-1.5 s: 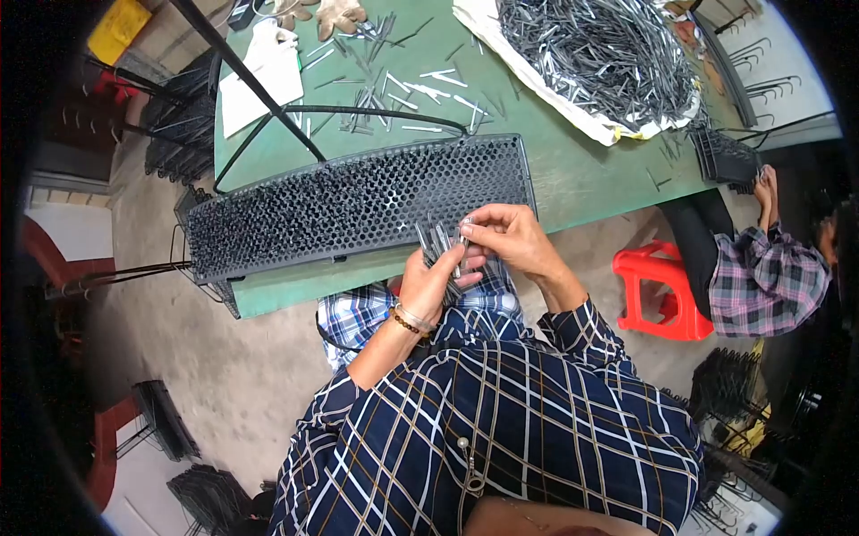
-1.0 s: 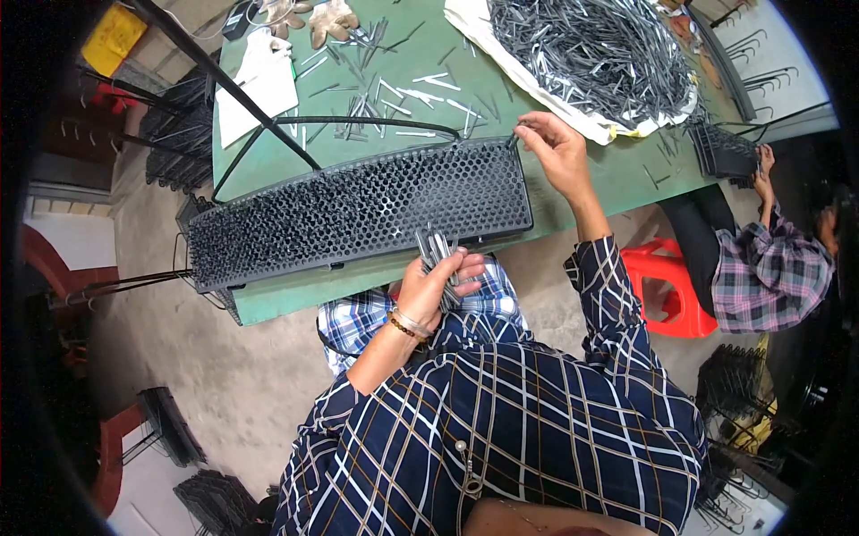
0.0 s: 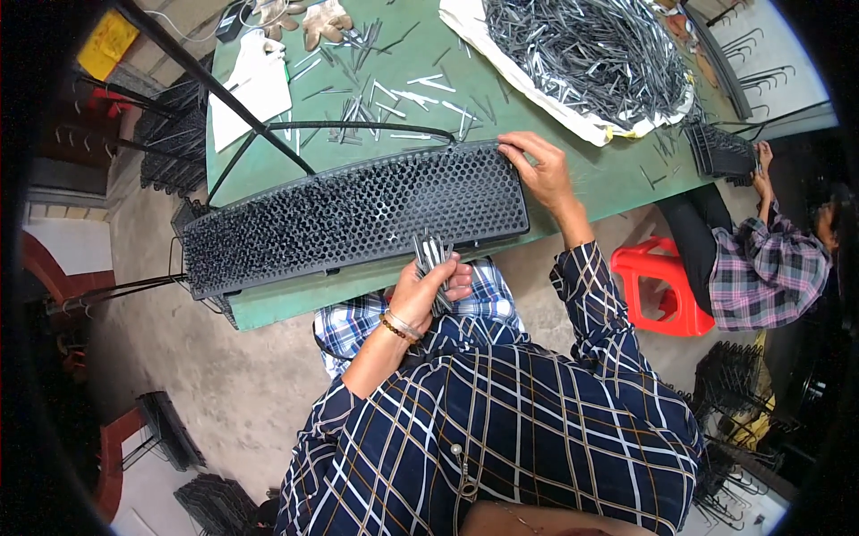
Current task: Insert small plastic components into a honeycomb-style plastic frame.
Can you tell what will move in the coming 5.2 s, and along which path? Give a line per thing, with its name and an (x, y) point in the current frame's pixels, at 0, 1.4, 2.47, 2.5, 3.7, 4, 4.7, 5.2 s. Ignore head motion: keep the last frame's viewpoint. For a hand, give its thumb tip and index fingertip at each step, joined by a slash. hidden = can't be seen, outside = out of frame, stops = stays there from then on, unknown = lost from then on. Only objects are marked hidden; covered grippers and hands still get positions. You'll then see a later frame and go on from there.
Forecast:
thin gray plastic strip: hidden hidden hidden hidden (449, 250) (453, 251) (505, 149) (506, 151)
right hand: (506, 150)/(505, 139) (507, 138)/(508, 126) (450, 232)/(450, 231) (445, 241)/(444, 241) (455, 237)/(450, 226) (458, 236)/(453, 229) (514, 145)/(509, 139) (517, 147)/(509, 141)

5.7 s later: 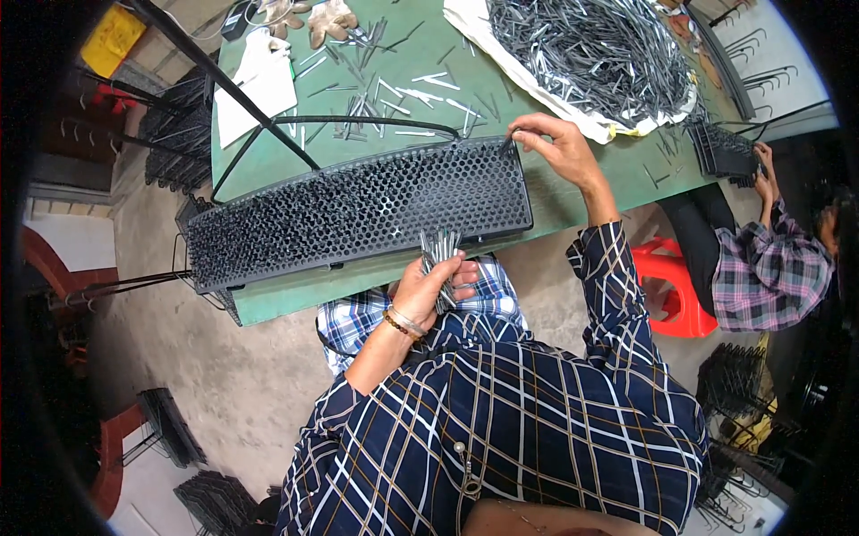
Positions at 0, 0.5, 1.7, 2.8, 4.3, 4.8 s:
left hand: (458, 256)/(463, 256) (457, 256)/(463, 255) (459, 259)/(466, 257) (448, 246)/(456, 244) stops
right hand: (520, 137)/(513, 130) (520, 139)/(513, 129) (506, 152)/(505, 143) (476, 177)/(473, 179) (450, 226)/(449, 222) (485, 175)/(482, 176)

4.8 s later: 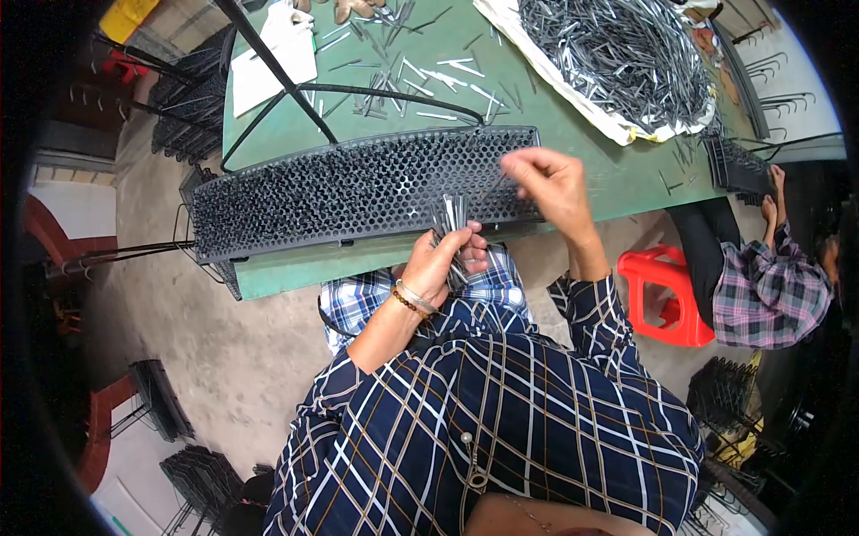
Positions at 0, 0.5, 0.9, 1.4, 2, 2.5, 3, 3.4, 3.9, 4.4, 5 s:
thin gray plastic strip: hidden hidden hidden (476, 214) (504, 112) hidden hidden hidden hidden hidden hidden
thin gray plastic strip: hidden hidden hidden hidden hidden (482, 214) (477, 224) (527, 136) hidden hidden hidden
right hand: (509, 163)/(504, 164) (491, 140)/(491, 132) (474, 196)/(473, 189) (482, 204)/(481, 204) (515, 126)/(514, 111) (505, 147)/(507, 136) (480, 207)/(477, 206) (534, 131)/(532, 123) (518, 137)/(516, 132) (510, 147)/(514, 137) (511, 141)/(513, 130)

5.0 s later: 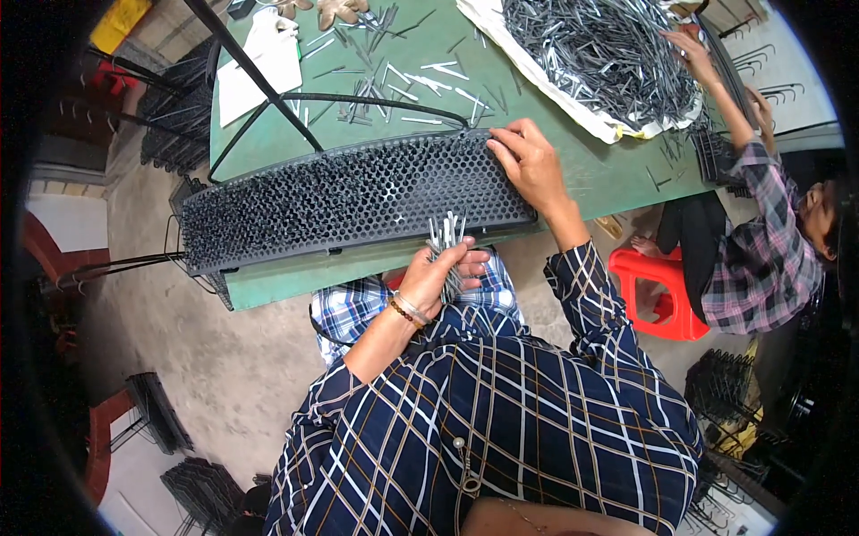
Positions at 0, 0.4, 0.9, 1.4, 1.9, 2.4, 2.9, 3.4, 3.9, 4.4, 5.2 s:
thin gray plastic strip: hidden hidden (475, 220) (520, 128) hidden hidden hidden hidden hidden hidden hidden
thin gray plastic strip: hidden hidden hidden hidden hidden hidden (475, 218) (472, 228) (472, 231) (519, 142) hidden
right hand: (495, 144)/(497, 133) (500, 157)/(503, 141) (473, 203)/(470, 200) (518, 131)/(522, 117) (505, 146)/(508, 136) (461, 207)/(460, 204) (478, 194)/(475, 194) (472, 208)/(467, 206) (476, 213)/(474, 209) (527, 133)/(526, 129) (519, 145)/(521, 137)

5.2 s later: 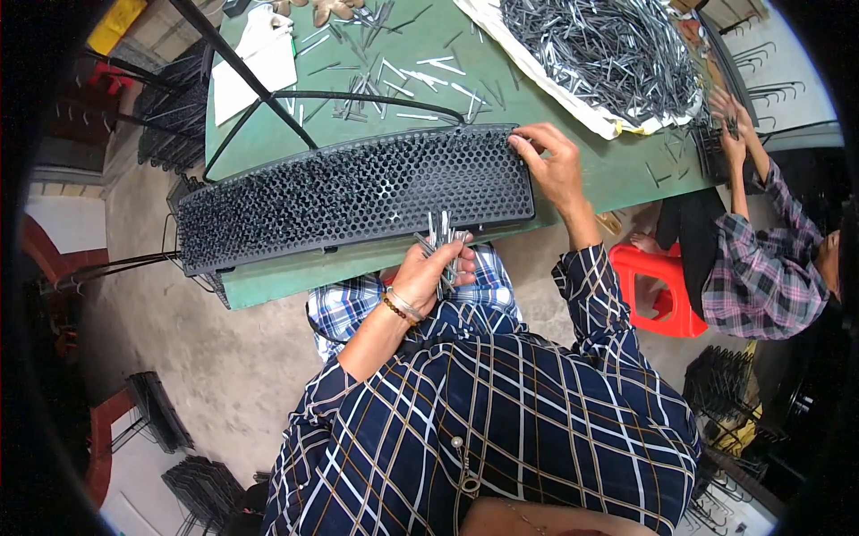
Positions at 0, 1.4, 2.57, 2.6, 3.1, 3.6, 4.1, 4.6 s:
thin gray plastic strip: hidden (451, 231) (426, 148) (426, 148) hidden hidden hidden hidden
thin gray plastic strip: hidden hidden hidden hidden hidden (456, 198) (456, 132) hidden
right hand: (515, 141)/(518, 132) (457, 218)/(454, 215) (438, 156)/(432, 144) (439, 156)/(433, 144) (441, 160)/(444, 151) (461, 176)/(458, 177) (465, 137)/(465, 130) (451, 157)/(452, 144)

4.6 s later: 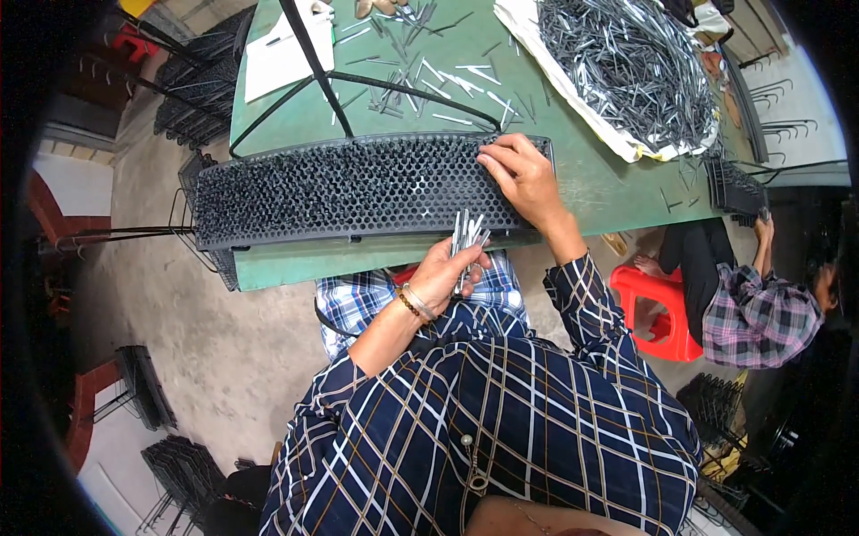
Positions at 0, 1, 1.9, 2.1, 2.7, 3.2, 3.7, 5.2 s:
thin gray plastic strip: hidden hidden hidden hidden (496, 222) (531, 152) hidden hidden
right hand: (487, 162)/(488, 149) (536, 151)/(531, 148) (481, 214)/(477, 214) (488, 206)/(482, 213) (504, 197)/(491, 200) (537, 152)/(532, 144) (517, 155)/(516, 145) (493, 219)/(487, 220)

